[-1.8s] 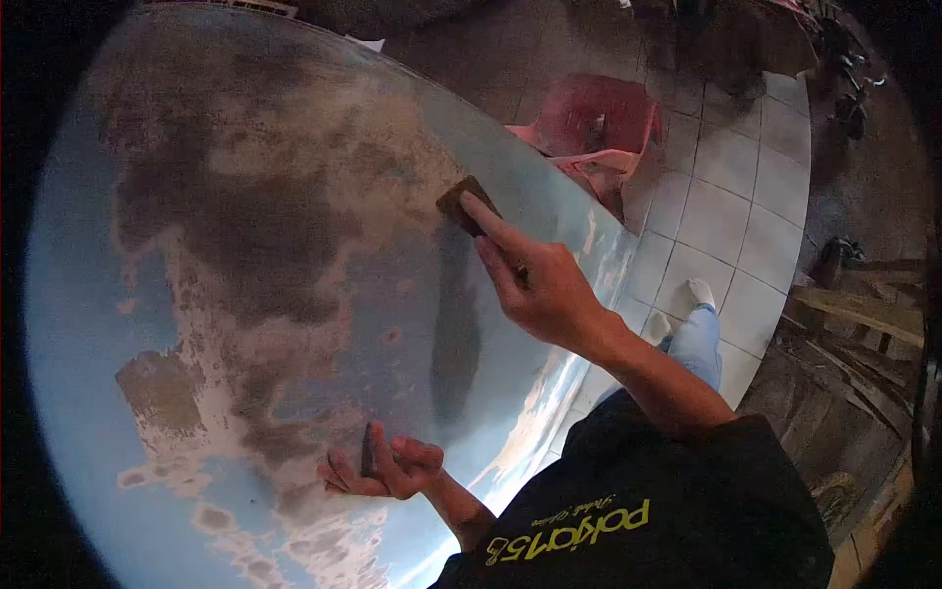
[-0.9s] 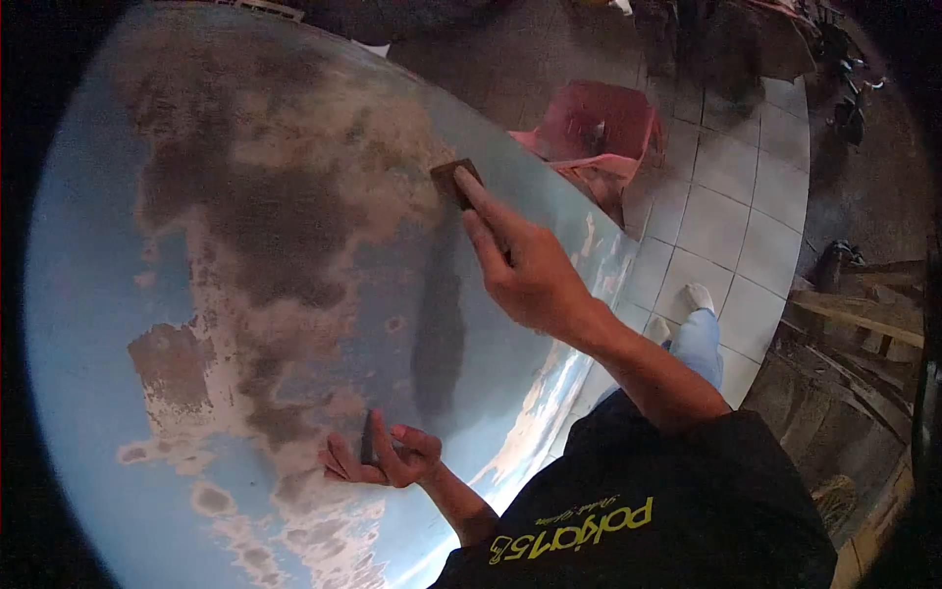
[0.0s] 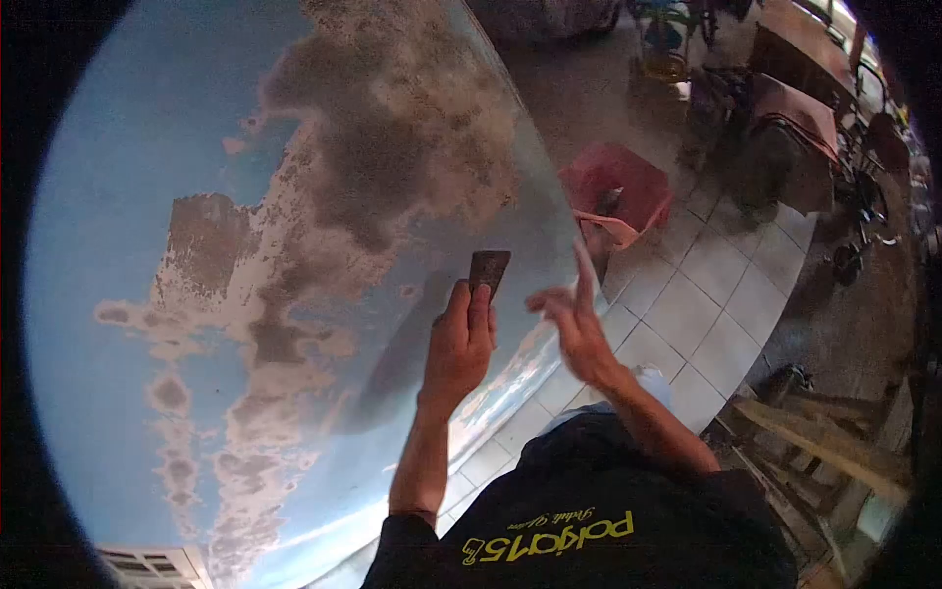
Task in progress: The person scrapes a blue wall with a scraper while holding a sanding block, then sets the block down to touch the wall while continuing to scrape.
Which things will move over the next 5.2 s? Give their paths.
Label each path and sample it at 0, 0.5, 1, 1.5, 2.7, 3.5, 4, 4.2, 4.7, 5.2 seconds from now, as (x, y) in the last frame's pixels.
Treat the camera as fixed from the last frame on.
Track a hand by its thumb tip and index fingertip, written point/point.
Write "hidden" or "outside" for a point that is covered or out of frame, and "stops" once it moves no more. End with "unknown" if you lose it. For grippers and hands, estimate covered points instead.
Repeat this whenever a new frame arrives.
short dark flat scraper: (486, 277) (504, 181) (498, 188) (482, 196) (496, 200) (495, 223) (478, 240) (498, 225) (480, 239) (527, 202)
left hand: (483, 293)/(488, 298) (502, 194)/(489, 213) (498, 194)/(489, 222) (491, 199)/(475, 232) (508, 204)/(495, 233) (506, 224)/(489, 258) (492, 235)/(481, 267) (509, 230)/(497, 261) (491, 240)/(482, 271) (533, 217)/(526, 244)
right hand: (545, 307)/(573, 249) (506, 240)/(558, 166) (505, 253)/(546, 171) (505, 256)/(544, 174) (508, 252)/(543, 174) (511, 246)/(547, 172) (520, 243)/(552, 171) (519, 249)/(552, 174) (523, 247)/(557, 169) (567, 263)/(559, 244)

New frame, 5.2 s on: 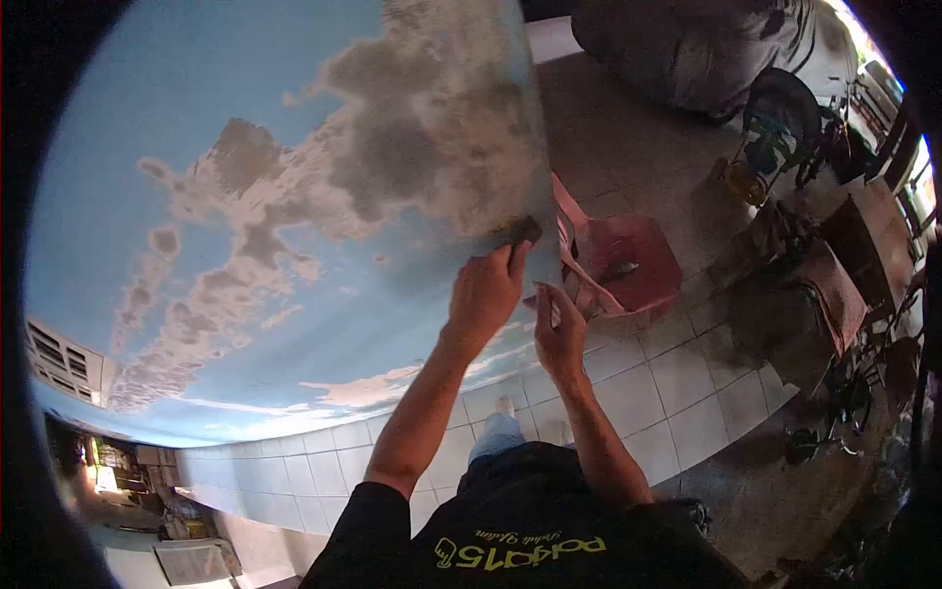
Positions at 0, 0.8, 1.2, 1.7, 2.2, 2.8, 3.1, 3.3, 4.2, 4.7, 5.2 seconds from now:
long-handled rusty scraper: hidden (489, 260) (472, 271) (466, 278) (481, 273) (480, 280) (488, 281) (484, 281) (523, 269) (515, 273) (523, 271)
short dark flat scraper: (523, 239) (307, 326) (309, 326) (312, 330) (310, 327) (312, 329) (315, 327) stops
left hand: (519, 254)/(503, 272) (324, 323)/(319, 312) (327, 327)/(321, 320) (326, 329)/(323, 318) (325, 329)/(323, 319) (327, 329)/(324, 318) (331, 328)/(327, 317) (330, 327)/(325, 317) (334, 326)/(330, 315) stops
right hand: (529, 306)/(534, 287) (466, 279)/(498, 253) (462, 281)/(493, 255) (451, 289)/(479, 264) (467, 282)/(485, 268) (460, 290)/(482, 271) (474, 289)/(493, 273) (469, 288)/(489, 270) (510, 275)/(527, 260) (498, 283)/(512, 264) (516, 275)/(530, 258)

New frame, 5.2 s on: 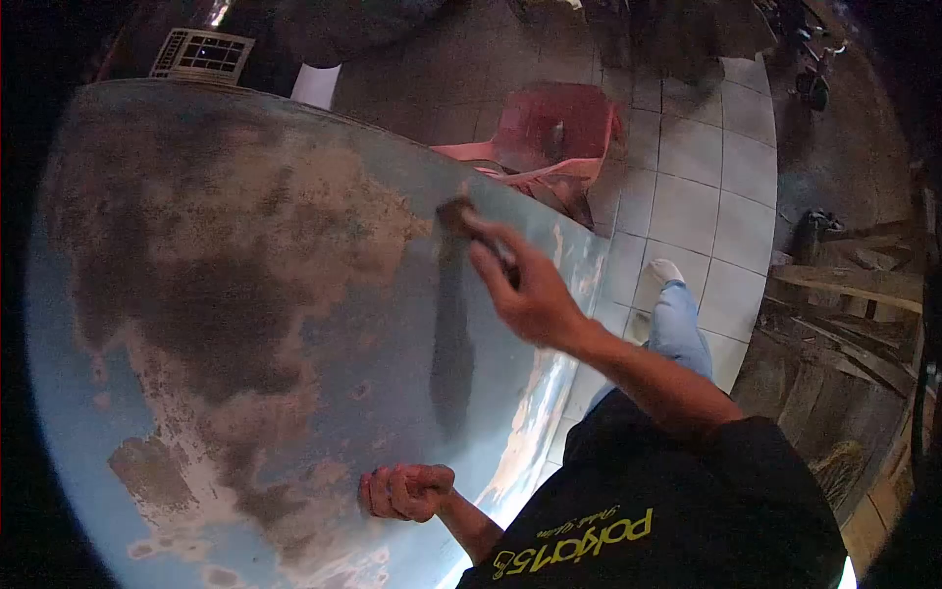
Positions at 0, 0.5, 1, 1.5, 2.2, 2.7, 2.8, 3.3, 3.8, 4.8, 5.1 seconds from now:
long-handled rusty scraper: (477, 236) (479, 221) (471, 246) (467, 233) (471, 211) (466, 236) (456, 256) (454, 261) (465, 275) (460, 281) (459, 262)
right hand: (476, 247)/(469, 218) (479, 234)/(473, 206) (473, 260)/(467, 227) (471, 237)/(464, 201) (470, 240)/(464, 207) (461, 276)/(456, 238) (457, 275)/(456, 234) (459, 282)/(457, 239) (465, 298)/(468, 267) (467, 311)/(456, 266) (466, 298)/(462, 256)

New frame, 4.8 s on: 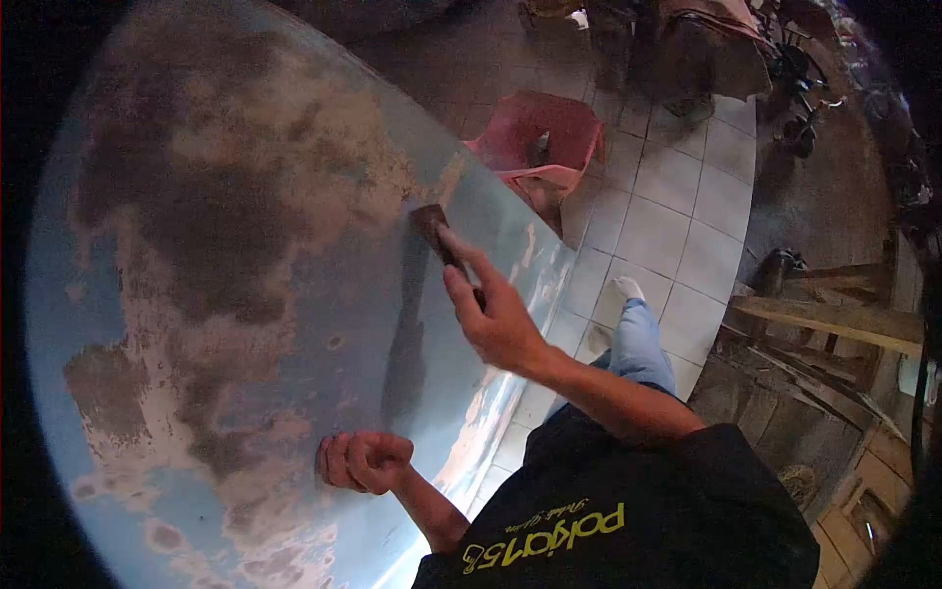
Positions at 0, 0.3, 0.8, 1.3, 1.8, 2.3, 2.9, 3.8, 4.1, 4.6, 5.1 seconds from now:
long-handled rusty scraper: (446, 247) (447, 230) (437, 251) (454, 209) (452, 210) (453, 206) (450, 210) (451, 218) (448, 230) (448, 217) (455, 207)
right hand: (449, 275)/(443, 234) (451, 263)/(450, 226) (440, 287)/(436, 244) (460, 238)/(459, 205) (452, 248)/(450, 208) (448, 248)/(444, 211) (447, 238)/(448, 209) (447, 241)/(446, 202) (445, 252)/(441, 206) (447, 233)/(447, 204) (462, 229)/(458, 195)

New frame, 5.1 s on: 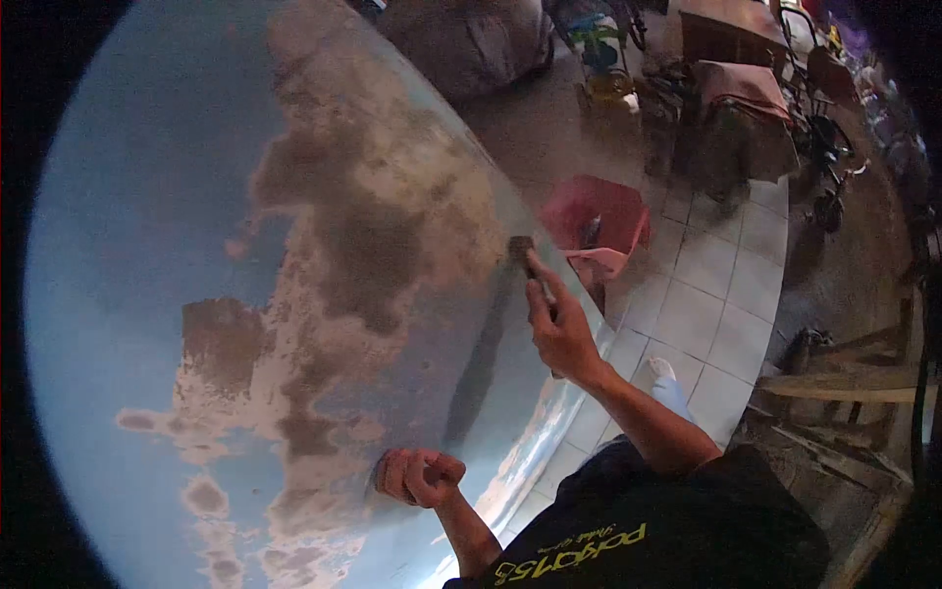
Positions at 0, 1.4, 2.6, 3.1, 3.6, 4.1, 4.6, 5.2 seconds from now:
right hand: (536, 292)/(533, 265) (520, 302)/(521, 261) (517, 286)/(517, 253) (520, 287)/(520, 261) (522, 291)/(520, 265) (528, 287)/(526, 262) (535, 285)/(533, 258) (533, 288)/(535, 250)

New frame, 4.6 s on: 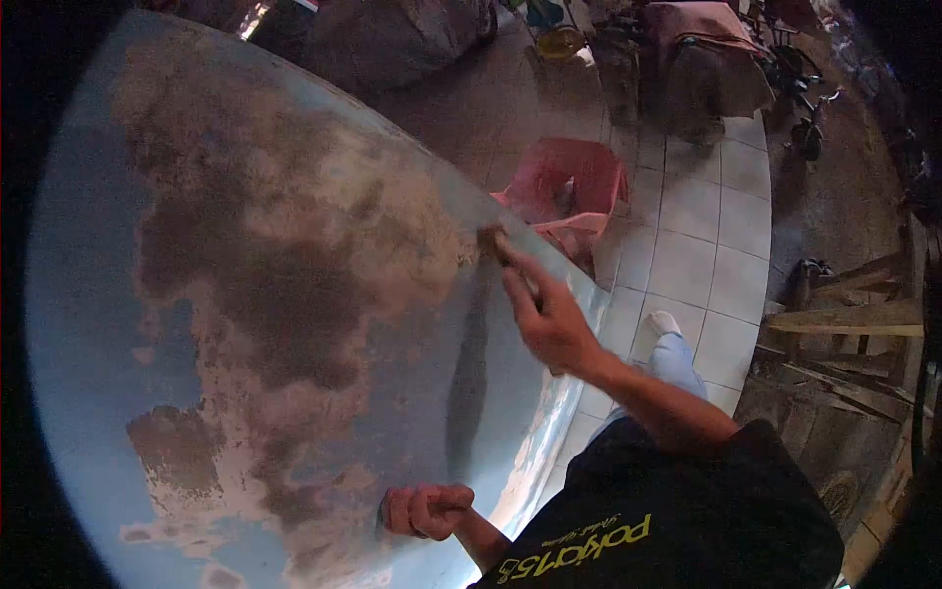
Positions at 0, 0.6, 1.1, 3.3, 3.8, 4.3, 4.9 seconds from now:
long-handled rusty scraper: (508, 262) (505, 272) (499, 272) (490, 260) (491, 241) (487, 270) (483, 261)
right hand: (509, 286)/(502, 253) (507, 289)/(501, 244) (498, 292)/(491, 253) (495, 283)/(487, 250) (492, 270)/(485, 235) (489, 291)/(478, 249) (487, 281)/(482, 239)

